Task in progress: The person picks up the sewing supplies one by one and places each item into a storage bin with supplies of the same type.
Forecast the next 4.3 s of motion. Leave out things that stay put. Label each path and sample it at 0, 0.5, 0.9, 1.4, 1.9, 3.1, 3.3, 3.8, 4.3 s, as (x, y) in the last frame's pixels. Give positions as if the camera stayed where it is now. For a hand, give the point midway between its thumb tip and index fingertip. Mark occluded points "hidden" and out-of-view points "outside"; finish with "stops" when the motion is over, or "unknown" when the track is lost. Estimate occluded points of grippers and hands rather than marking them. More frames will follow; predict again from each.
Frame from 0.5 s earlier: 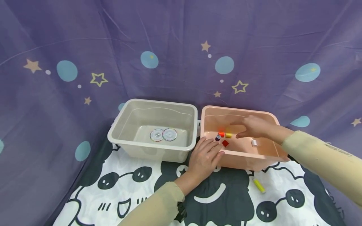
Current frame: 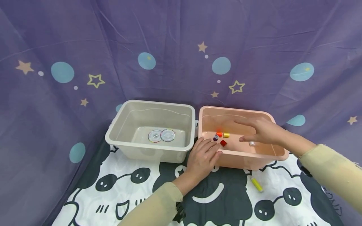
right hand: (232, 132) (244, 142) (249, 153) (250, 166) (246, 182) (247, 187) stops

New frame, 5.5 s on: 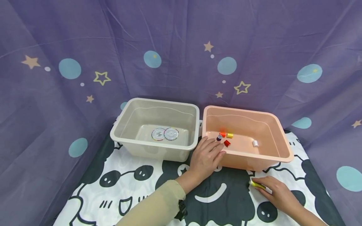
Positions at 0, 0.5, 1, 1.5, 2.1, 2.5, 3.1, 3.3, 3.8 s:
long yellow thread spool: (258, 185) (254, 180) (252, 167) (256, 147) (258, 127) (255, 120) (246, 120) (243, 123) (237, 127)
right hand: (250, 185) (244, 179) (246, 169) (250, 150) (250, 128) (246, 121) (238, 122) (237, 124) (232, 130)

